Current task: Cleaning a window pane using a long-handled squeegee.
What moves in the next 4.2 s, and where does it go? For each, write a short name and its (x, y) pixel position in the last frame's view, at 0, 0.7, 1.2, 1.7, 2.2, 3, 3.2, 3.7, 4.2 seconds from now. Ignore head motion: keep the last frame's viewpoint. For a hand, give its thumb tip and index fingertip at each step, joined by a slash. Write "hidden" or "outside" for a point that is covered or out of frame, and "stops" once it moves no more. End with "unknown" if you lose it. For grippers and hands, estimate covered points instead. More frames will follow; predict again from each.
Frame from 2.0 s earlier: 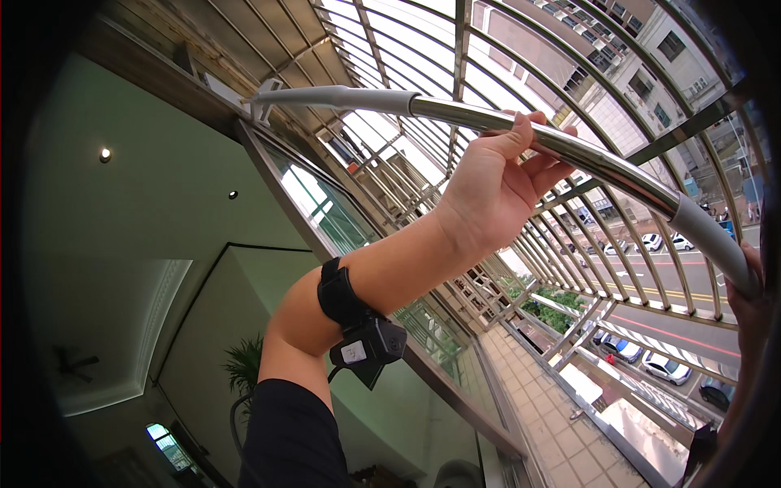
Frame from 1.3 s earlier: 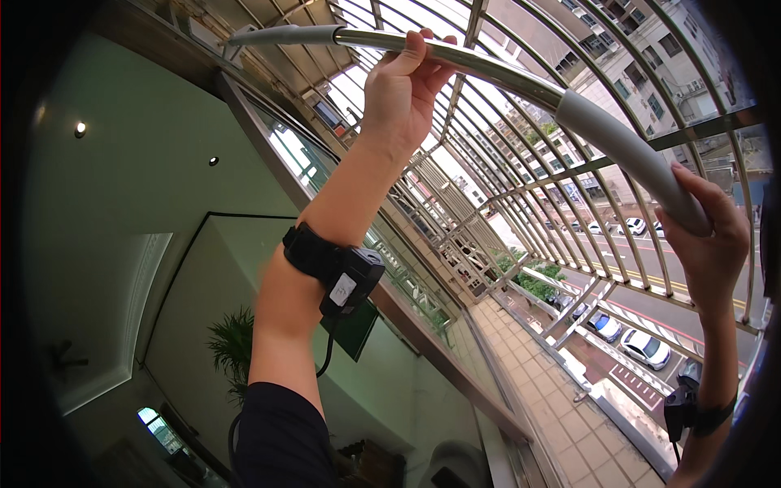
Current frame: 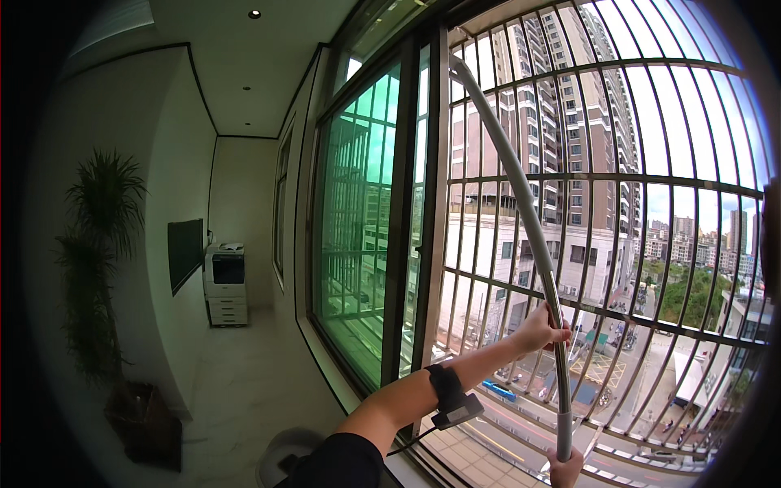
long-handled grey squeegee: (541, 254) (571, 235) (580, 202) (545, 124) (623, 178) (626, 103) (656, 153) (613, 111) (543, 94)
left hand: (570, 329)/(560, 314) (606, 310)/(596, 294) (616, 268)/(606, 251) (590, 188)/(573, 163) (650, 261)/(631, 219) (678, 186)/(648, 144) (695, 245)/(669, 195) (658, 175)/(635, 145) (592, 139)/(586, 121)
right hand: (547, 452)/(555, 455) (604, 424)/(608, 429) (624, 370)/(628, 376) (621, 295)/(628, 296) (653, 359)/(659, 360) (703, 320)/(710, 314) (700, 367)/(707, 361) (689, 309)/(693, 301) (653, 255)/(658, 244)

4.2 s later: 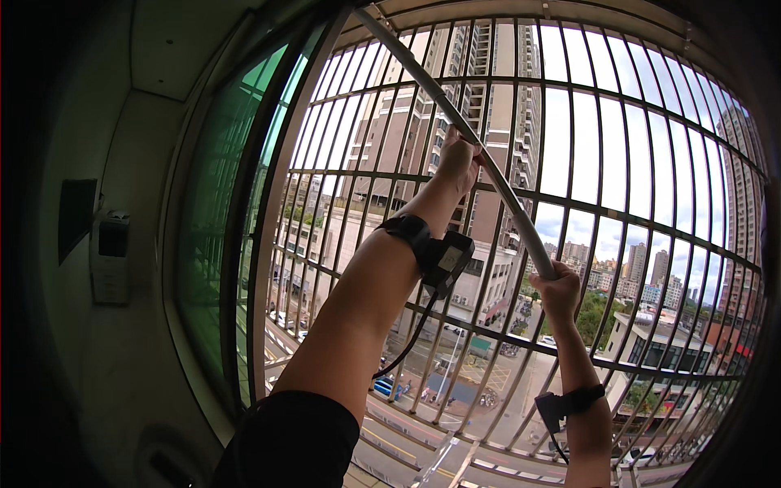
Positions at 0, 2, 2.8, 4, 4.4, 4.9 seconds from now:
long-handled grey squeegee: (430, 85) (337, 183) (349, 208) (319, 236) (360, 315) (374, 360)
left hand: (476, 141)/(474, 122) (350, 205)/(342, 199) (287, 253)/(281, 197) (343, 261)/(319, 237) (375, 331)/(383, 334) (370, 373)/(384, 354)
right hand: (532, 275)/(540, 264) (358, 260)/(365, 249) (347, 223)/(355, 210) (395, 431)/(406, 419) outside outside

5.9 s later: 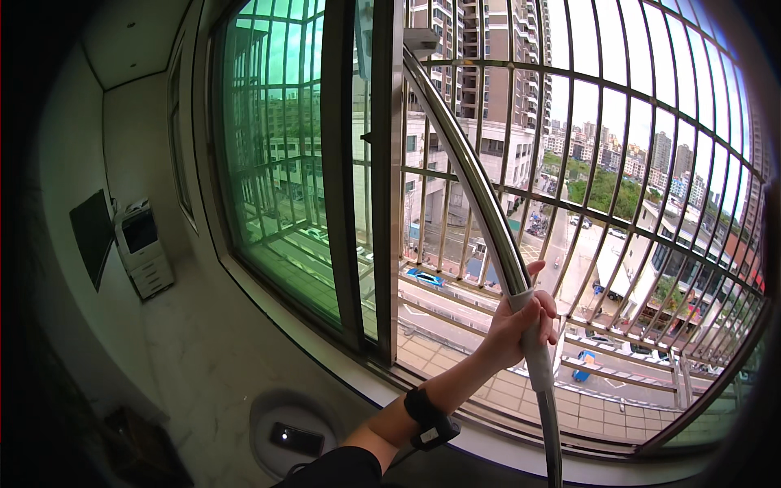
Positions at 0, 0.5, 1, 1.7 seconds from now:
long-handled grey squeegee: (520, 299) (544, 307) (559, 327) (507, 307)
left hand: (528, 299)/(543, 270) (583, 330)/(557, 307) (609, 351)/(594, 319) (539, 308)/(530, 291)
right hand: outside outside/(603, 485) outside outside

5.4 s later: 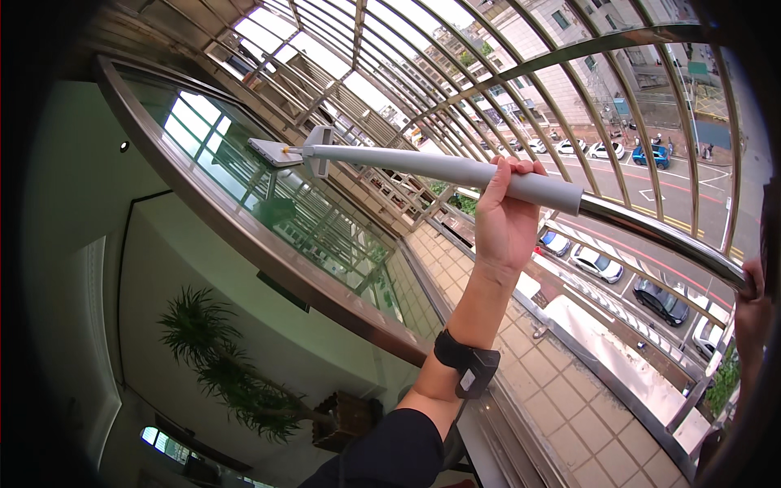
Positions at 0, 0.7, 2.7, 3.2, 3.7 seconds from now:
long-handled grey squeegee: (478, 174) (383, 123) (441, 97) (418, 93) (567, 253)
left hand: (495, 155)/(506, 165) (416, 105)/(431, 111) (550, 101)/(570, 118) (513, 93)/(531, 105) (586, 286)/(627, 235)
right hand: (736, 277)/(738, 262) (630, 225)/(624, 182) unknown

